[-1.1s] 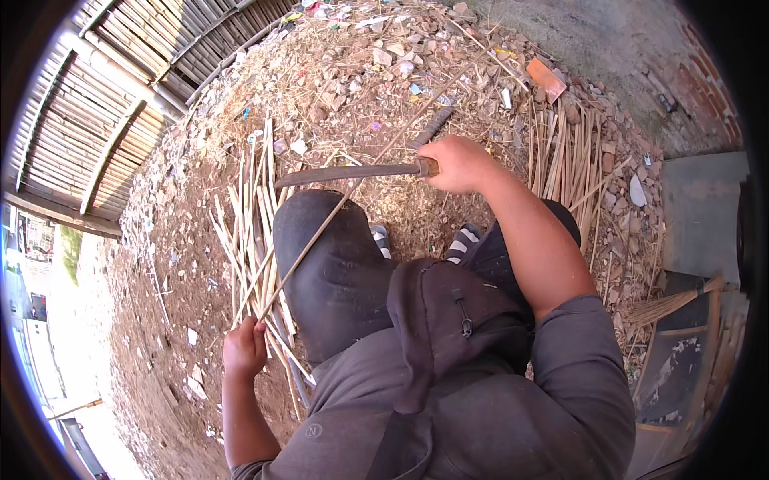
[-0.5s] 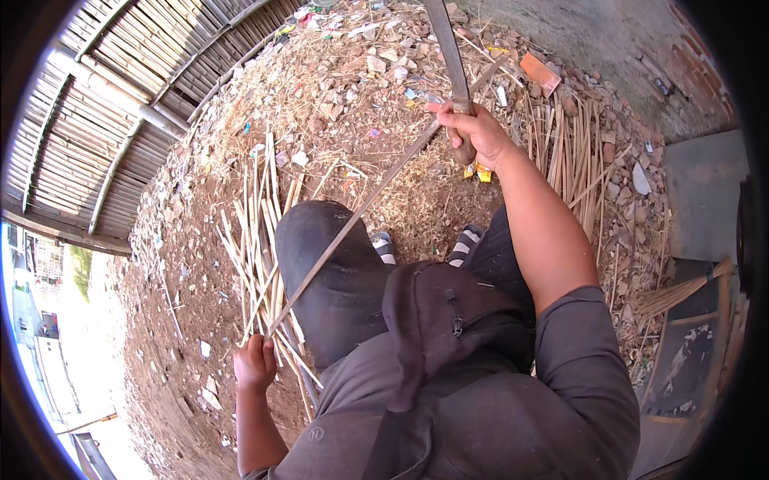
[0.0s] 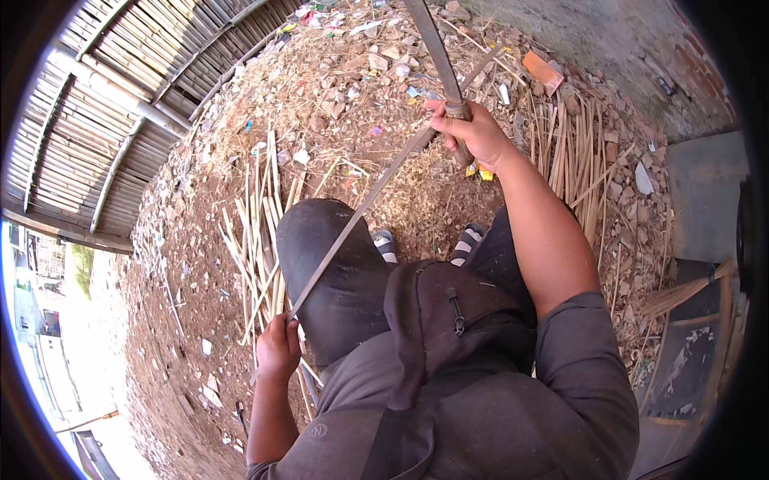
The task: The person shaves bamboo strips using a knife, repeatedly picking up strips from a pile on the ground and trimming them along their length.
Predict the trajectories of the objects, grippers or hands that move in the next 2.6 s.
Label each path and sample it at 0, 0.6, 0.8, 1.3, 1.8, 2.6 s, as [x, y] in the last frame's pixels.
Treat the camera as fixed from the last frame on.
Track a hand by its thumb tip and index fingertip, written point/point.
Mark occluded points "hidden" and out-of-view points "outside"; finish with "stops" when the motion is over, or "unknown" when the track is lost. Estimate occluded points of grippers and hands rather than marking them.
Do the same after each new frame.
long knife with wooden handle: [447, 74] [384, 126] [372, 169] [381, 165] [433, 140] [366, 186]
long thin bamboo strip: [387, 178] [386, 175] [383, 180] [382, 179] [369, 177] [366, 165]
left hand: [293, 322]/[288, 320] [297, 319]/[292, 332] [295, 319]/[289, 333] [291, 317]/[291, 335] [291, 316]/[290, 336] [293, 318]/[298, 341]
right hand: [434, 120]/[434, 118] [431, 167]/[437, 157] [434, 175]/[440, 163] [438, 170]/[445, 156] [443, 153]/[444, 144] [426, 181]/[431, 171]

